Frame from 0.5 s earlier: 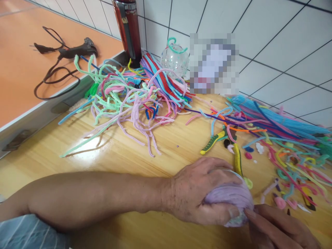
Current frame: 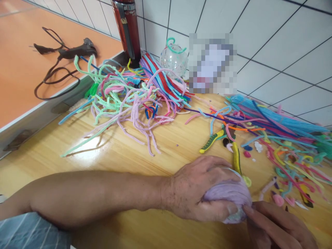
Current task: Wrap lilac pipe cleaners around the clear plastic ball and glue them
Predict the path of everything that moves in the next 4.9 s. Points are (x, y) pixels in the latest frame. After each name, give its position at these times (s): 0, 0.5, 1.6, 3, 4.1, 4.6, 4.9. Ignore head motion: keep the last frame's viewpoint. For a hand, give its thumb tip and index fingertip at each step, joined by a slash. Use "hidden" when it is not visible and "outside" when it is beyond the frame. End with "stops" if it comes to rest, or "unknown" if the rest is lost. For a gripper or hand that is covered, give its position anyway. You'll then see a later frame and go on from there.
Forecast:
ball wrapped in lilac pipe cleaners: (230, 198) (228, 196) (229, 197) (225, 191) stops
left hand: (237, 216)/(239, 180) (233, 213)/(241, 180) (233, 208)/(240, 182) (234, 202)/(234, 173) (233, 200)/(231, 170) (229, 194)/(233, 168) (227, 190)/(230, 168)

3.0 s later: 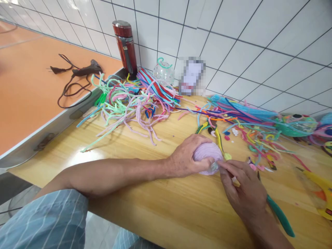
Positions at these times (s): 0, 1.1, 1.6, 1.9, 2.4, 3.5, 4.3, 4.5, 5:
left hand: (214, 162)/(213, 144) (213, 161)/(211, 143) (210, 157)/(212, 141) (209, 154)/(210, 142) (211, 157)/(206, 141) (210, 158)/(212, 141) (213, 159)/(210, 139) (209, 156)/(209, 139) (212, 157)/(205, 140)

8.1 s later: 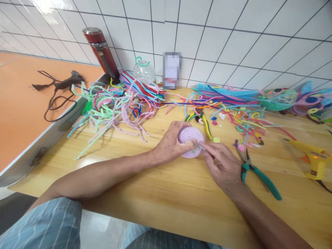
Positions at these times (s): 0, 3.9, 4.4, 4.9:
left hand: (195, 142)/(191, 127) (195, 147)/(188, 123) (194, 150)/(188, 126) (196, 146)/(190, 127)

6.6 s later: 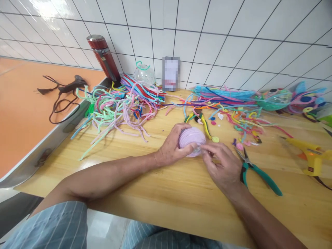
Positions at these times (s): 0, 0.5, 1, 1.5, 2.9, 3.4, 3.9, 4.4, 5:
left hand: (195, 146)/(191, 128) (197, 147)/(191, 128) (197, 150)/(194, 126) (197, 149)/(193, 126) (196, 146)/(192, 126) (197, 150)/(195, 125) (198, 151)/(195, 124) (198, 152)/(196, 126) (199, 149)/(193, 124)
right hand: (205, 150)/(200, 148) (204, 149)/(198, 146) (207, 148)/(199, 145) (207, 149)/(200, 145) (206, 148)/(199, 143) (208, 146)/(201, 143) (208, 146)/(202, 144) (215, 133)/(211, 120) (176, 88)/(176, 69)

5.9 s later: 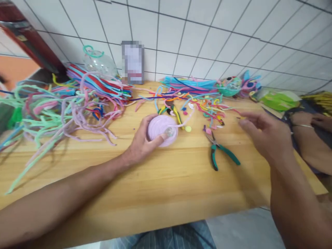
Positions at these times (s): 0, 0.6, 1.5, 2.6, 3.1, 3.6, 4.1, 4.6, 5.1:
yellow hot glue gun: (254, 125) (254, 125) (245, 126) (203, 142) stops
left hand: (168, 136)/(158, 116) (168, 137)/(157, 119) (170, 140)/(162, 117) (171, 141)/(165, 116) stops
right hand: (238, 120)/(237, 116) (250, 139)/(254, 141) (227, 133)/(224, 129) (193, 148)/(194, 144) (193, 147)/(192, 145) (193, 150)/(194, 148) (193, 150)/(195, 149) (194, 151)/(200, 153) (194, 149)/(202, 153)

